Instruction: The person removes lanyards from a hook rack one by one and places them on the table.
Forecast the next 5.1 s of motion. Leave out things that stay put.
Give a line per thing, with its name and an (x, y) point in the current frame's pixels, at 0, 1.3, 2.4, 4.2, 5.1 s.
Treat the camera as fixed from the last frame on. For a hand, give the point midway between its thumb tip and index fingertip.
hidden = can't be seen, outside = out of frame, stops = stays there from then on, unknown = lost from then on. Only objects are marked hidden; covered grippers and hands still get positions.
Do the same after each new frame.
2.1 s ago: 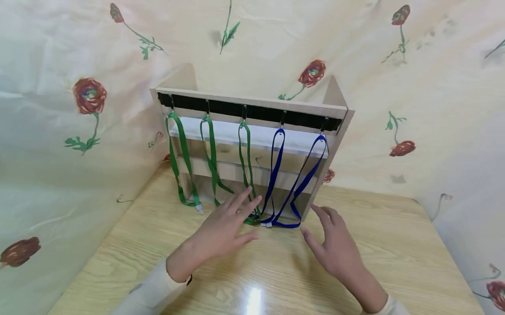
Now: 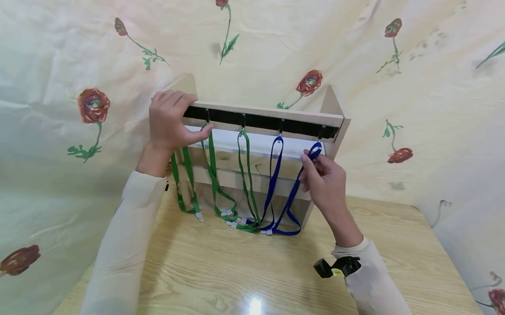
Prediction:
blue lanyard: (296, 191) (365, 173) (417, 175) hidden (426, 214)
right hand: (310, 159) (398, 131) (450, 139) unknown

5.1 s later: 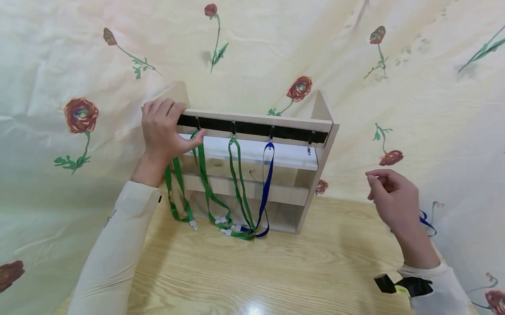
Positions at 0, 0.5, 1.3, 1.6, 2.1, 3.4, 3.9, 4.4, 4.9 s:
blue lanyard: (266, 189) (266, 189) (266, 189) (266, 189) (262, 189) (279, 194) (311, 195) (349, 190) (368, 178)
right hand: (376, 177) (336, 185) (282, 194) (274, 196) (267, 197) (294, 187) (334, 185) (374, 175) (390, 160)

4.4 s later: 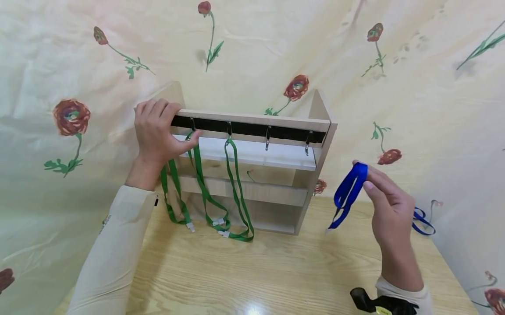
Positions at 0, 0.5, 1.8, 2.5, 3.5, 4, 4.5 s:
blue lanyard: (348, 191) (365, 178) (362, 193) (350, 203) (357, 208) stops
right hand: (373, 175) (389, 160) (381, 176) (370, 201) (369, 194) (363, 184) (346, 188)

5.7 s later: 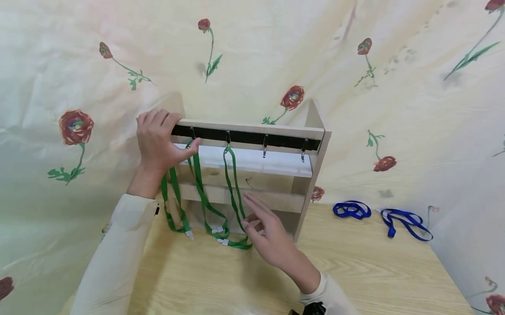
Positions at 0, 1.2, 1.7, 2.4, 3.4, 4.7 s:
green lanyard: (234, 198) (233, 184) (251, 196) (255, 224) (283, 237) (340, 207)
right hand: (251, 210) (242, 201) (258, 195) (272, 207) (292, 208) (358, 178)

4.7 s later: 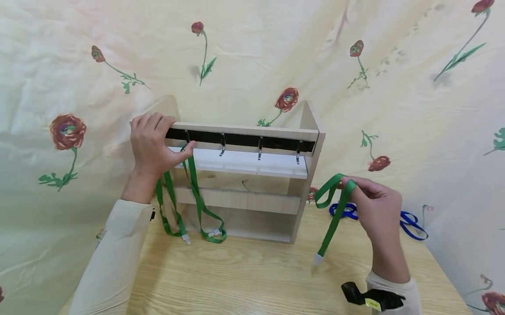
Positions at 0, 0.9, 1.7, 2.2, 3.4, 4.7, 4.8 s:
green lanyard: (335, 207) (330, 176) (318, 197) (317, 218) (316, 221) (327, 214) (327, 214)
right hand: (352, 178) (345, 149) (327, 181) (325, 210) (331, 211) (340, 188) (341, 188)

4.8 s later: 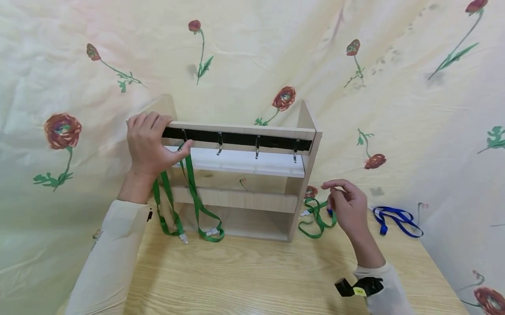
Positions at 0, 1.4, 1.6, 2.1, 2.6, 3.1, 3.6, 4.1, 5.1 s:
left hand: (188, 130) (189, 130) (188, 130) (188, 131) (189, 130) (189, 130) (189, 130) (189, 129) (181, 119)
right hand: (338, 186) (296, 207) (290, 210) (266, 216) (251, 221) (239, 216) (233, 215) (220, 202) (201, 193)

